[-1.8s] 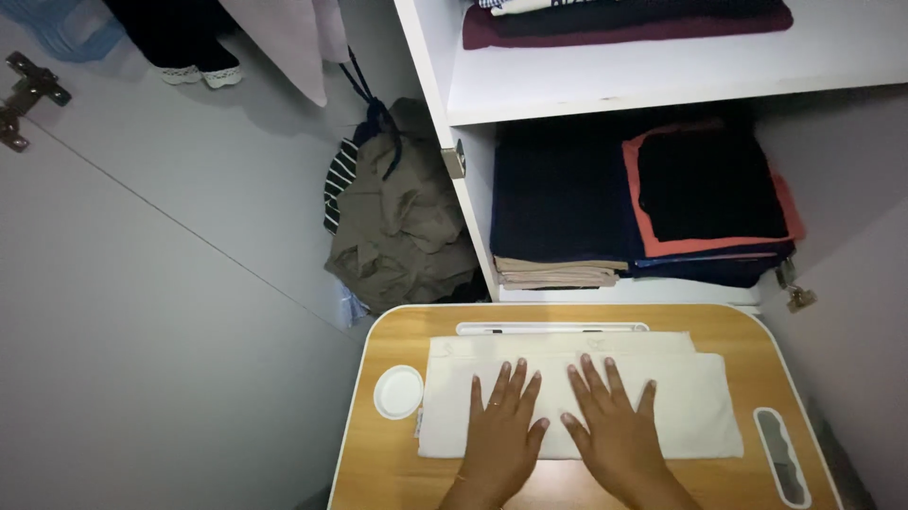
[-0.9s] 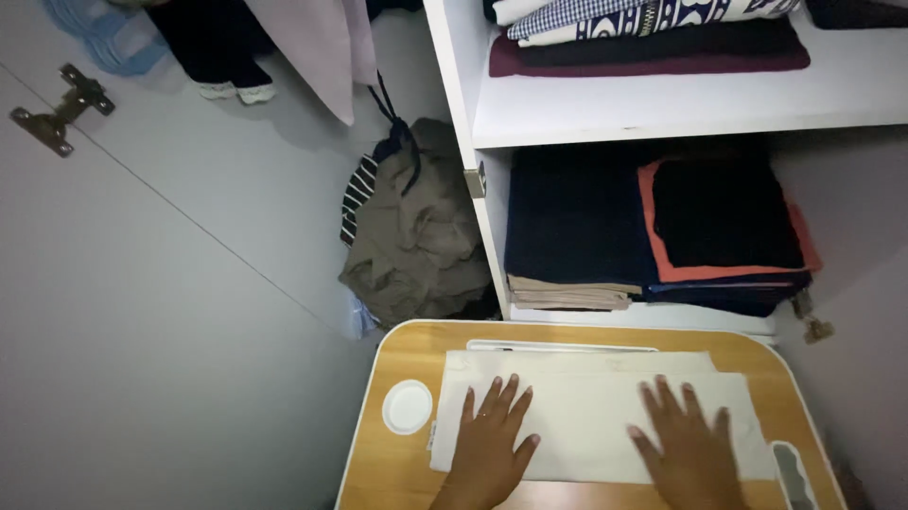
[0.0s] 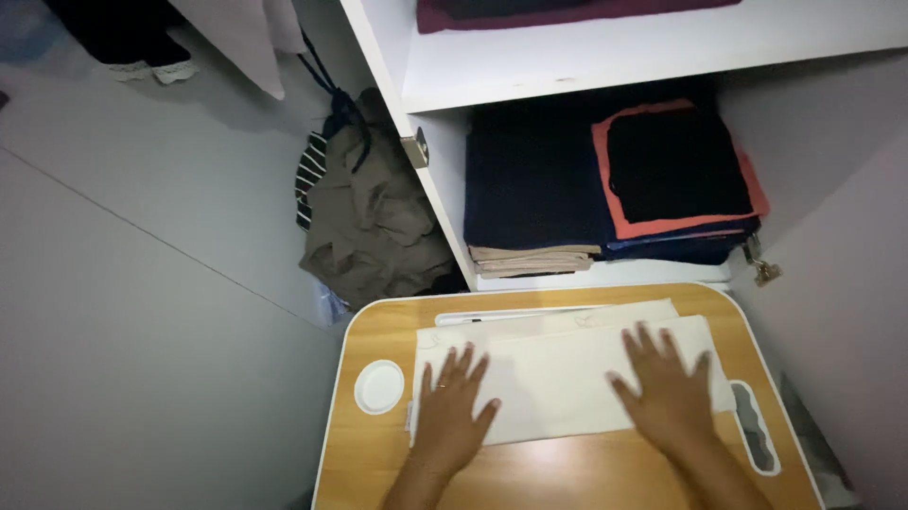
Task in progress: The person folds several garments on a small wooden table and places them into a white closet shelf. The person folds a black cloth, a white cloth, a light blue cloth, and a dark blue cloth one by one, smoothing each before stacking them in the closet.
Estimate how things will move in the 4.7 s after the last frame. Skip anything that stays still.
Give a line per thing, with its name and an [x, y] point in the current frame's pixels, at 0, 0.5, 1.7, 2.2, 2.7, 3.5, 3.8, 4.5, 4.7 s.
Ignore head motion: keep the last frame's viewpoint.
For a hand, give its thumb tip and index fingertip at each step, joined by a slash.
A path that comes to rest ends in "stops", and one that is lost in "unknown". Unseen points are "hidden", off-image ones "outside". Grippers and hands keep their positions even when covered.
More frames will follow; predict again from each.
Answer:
white cloth: [565, 374] [565, 374] [470, 389] [471, 387] [497, 391] [507, 385] [498, 386] [507, 383] [529, 385]
left hand: [498, 401]/[488, 355] [532, 394]/[527, 351] [440, 369]/[400, 347] [450, 379]/[446, 343] [509, 409]/[496, 359] [406, 402]/[388, 407] [459, 406]/[432, 413] [506, 424]/[450, 373] [504, 423]/[493, 382]
right hand: [611, 376]/[625, 330] [558, 381]/[568, 344] [471, 378]/[461, 357] [489, 361]/[476, 344] [515, 404]/[517, 353] [576, 385]/[594, 381] [542, 361]/[543, 333] [551, 370]/[558, 348] [572, 409]/[568, 385]

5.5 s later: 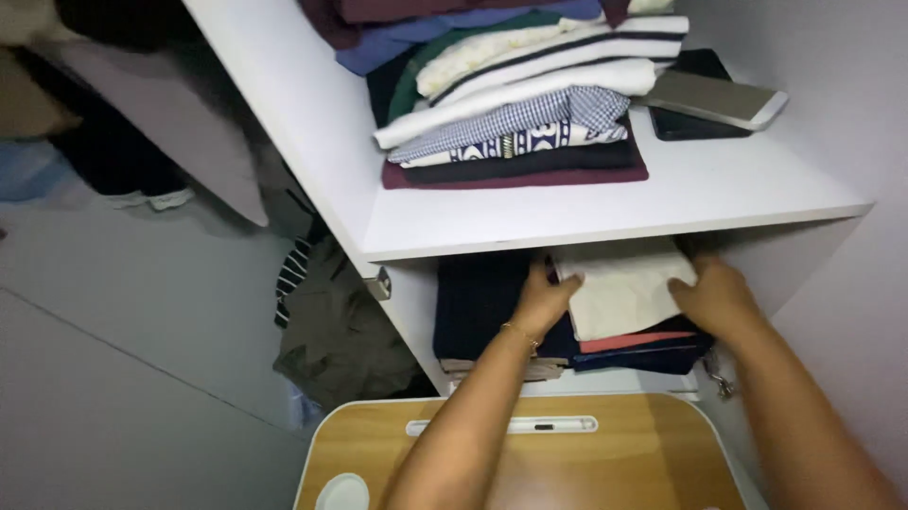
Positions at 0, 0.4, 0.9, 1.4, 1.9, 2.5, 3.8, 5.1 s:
left hand: [580, 275]/[564, 255] [577, 281]/[569, 299] [600, 278]/[594, 292] [602, 342]/[593, 301] outside/[399, 476] outside outside outside
right hand: [671, 284]/[690, 270] [646, 290]/[664, 284] [653, 274]/[666, 278] [625, 321]/[644, 283] [562, 484]/[568, 433] outside/[425, 471] outside outside

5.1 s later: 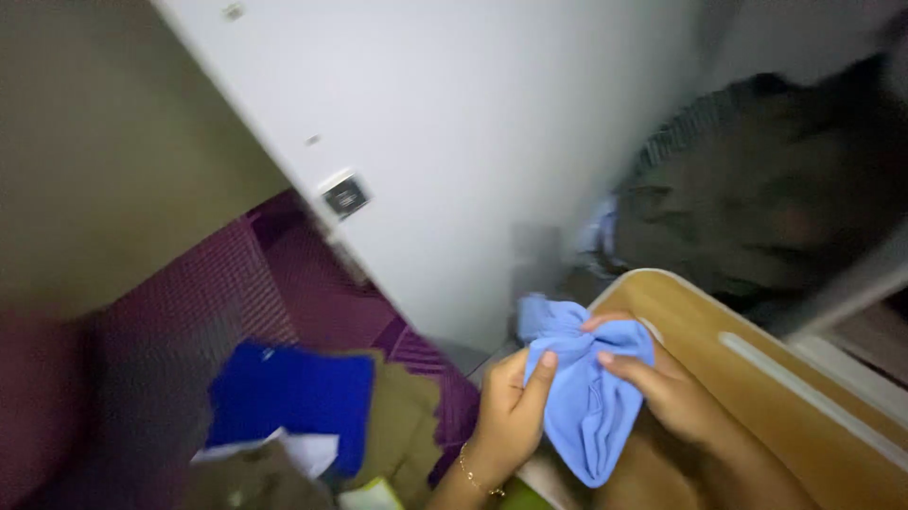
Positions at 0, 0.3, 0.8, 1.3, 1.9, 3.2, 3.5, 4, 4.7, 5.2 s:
light blue cloth: [589, 385] [805, 365] [821, 471] [807, 472] [847, 483] [826, 474] [814, 467] [818, 464] [839, 466] [849, 486]
left hand: [553, 357]/[572, 360] [642, 325]/[660, 319] [686, 428]/[678, 396] [778, 420]/[789, 380] [677, 345]/[695, 319] [751, 383]/[761, 344] [748, 382]/[760, 341] [690, 337]/[680, 295] [710, 334]/[711, 294] [750, 364]/[754, 322]
right hand: [603, 355]/[588, 331] [860, 444]/[889, 414] outside [880, 496]/outside outside [897, 472]/outside outside outside outside [897, 497]/outside

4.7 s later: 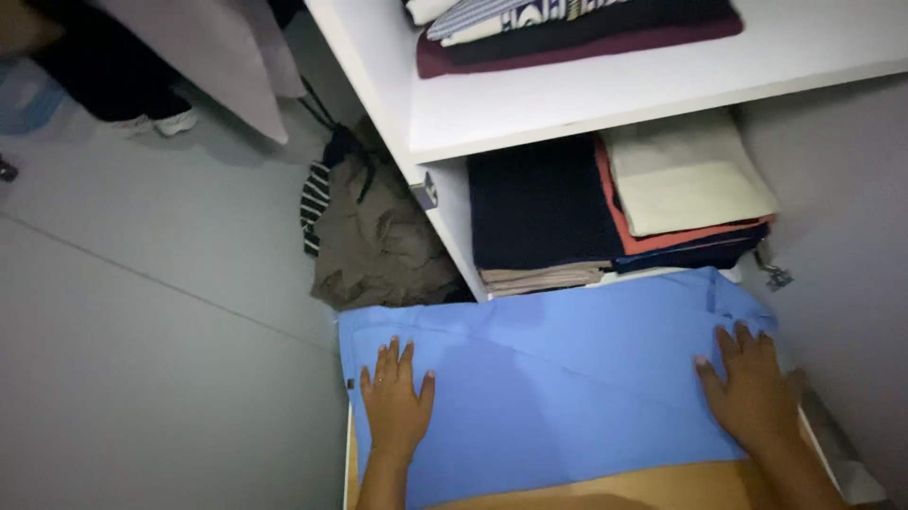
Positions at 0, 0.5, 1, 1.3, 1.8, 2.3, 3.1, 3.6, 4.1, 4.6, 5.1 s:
light blue cloth: [560, 385] [567, 402] [567, 398] [567, 398] [561, 401] [506, 407] [466, 404] [479, 402] [500, 412] [492, 427] [529, 415]
left hand: [430, 373]/[409, 342] [465, 373]/[447, 338] [551, 410]/[548, 364] [544, 389]/[533, 342] [642, 466]/[628, 395] [528, 359]/[552, 330] [351, 392]/[377, 348] [471, 408]/[463, 358] [406, 362]/[391, 354] [403, 412]/[368, 379] [414, 371]/[389, 351]
right hand: [699, 359]/[721, 329] [597, 372]/[611, 326] [620, 358]/[623, 322] [718, 364]/[740, 331] [741, 385]/[767, 371] [629, 326]/[627, 314] [502, 416]/[494, 367] [515, 422]/[509, 373] [567, 459]/[576, 396] [516, 346]/[527, 319] [614, 322]/[616, 311]

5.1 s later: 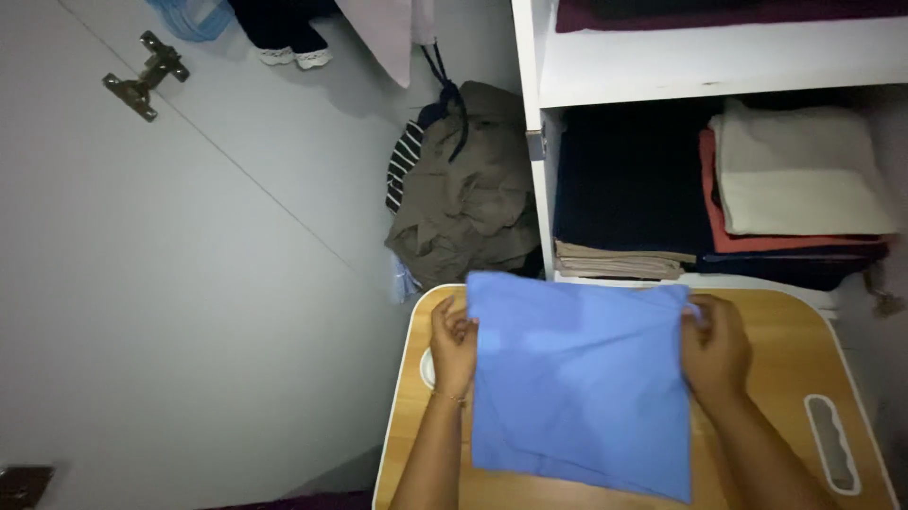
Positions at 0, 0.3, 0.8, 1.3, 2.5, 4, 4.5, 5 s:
light blue cloth: [582, 382] [598, 371] [616, 378] [609, 397] [654, 396] [613, 397] [627, 385] [611, 390]
left hand: [474, 322]/[454, 298] [629, 413]/[634, 398] [734, 456]/[717, 442] [590, 369]/[566, 325] [587, 381]/[584, 336] [628, 448]/[615, 386] [617, 404]/[619, 359] [540, 374]/[519, 331]
right hand: [689, 310]/[692, 301] [687, 303]/[709, 298] [727, 307]/[730, 287] [675, 409]/[685, 356] [741, 368]/[781, 330] [623, 400]/[622, 357] [628, 387]/[624, 345] [669, 360]/[676, 318]

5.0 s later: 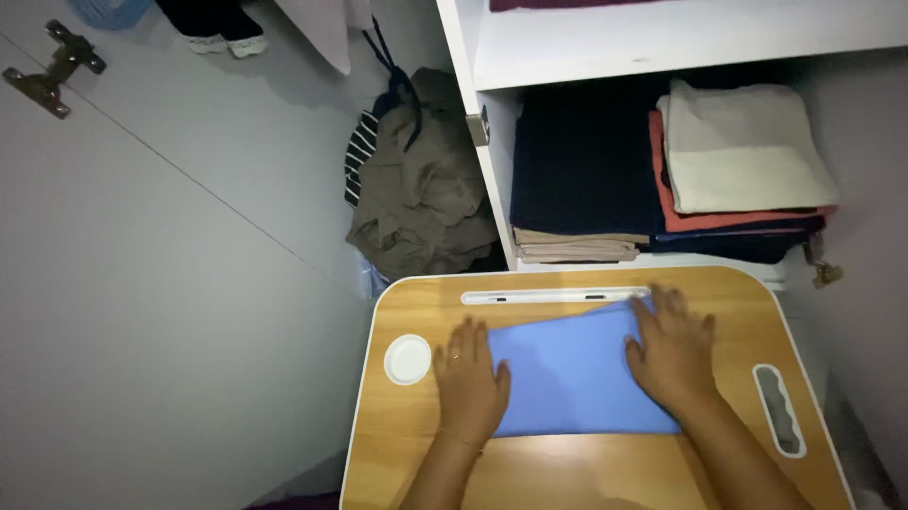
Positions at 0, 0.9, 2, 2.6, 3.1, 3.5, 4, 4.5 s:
light blue cloth: [575, 374] [590, 336] [610, 368] [633, 378] [625, 390] [641, 321] [600, 181] [592, 191]
left hand: [504, 363]/[482, 321] [509, 388]/[525, 379] [566, 362]/[553, 372] [619, 386]/[605, 341] [585, 375]/[569, 373] [579, 315]/[599, 264] [559, 169]/[560, 169] [557, 197]/[558, 187]
right hand: [629, 340]/[634, 298] [669, 398]/[655, 352] [614, 324]/[601, 292] [636, 375]/[698, 324] [649, 390]/[642, 364] [656, 342]/[690, 279] [596, 138]/[596, 129] [583, 129]/[588, 136]

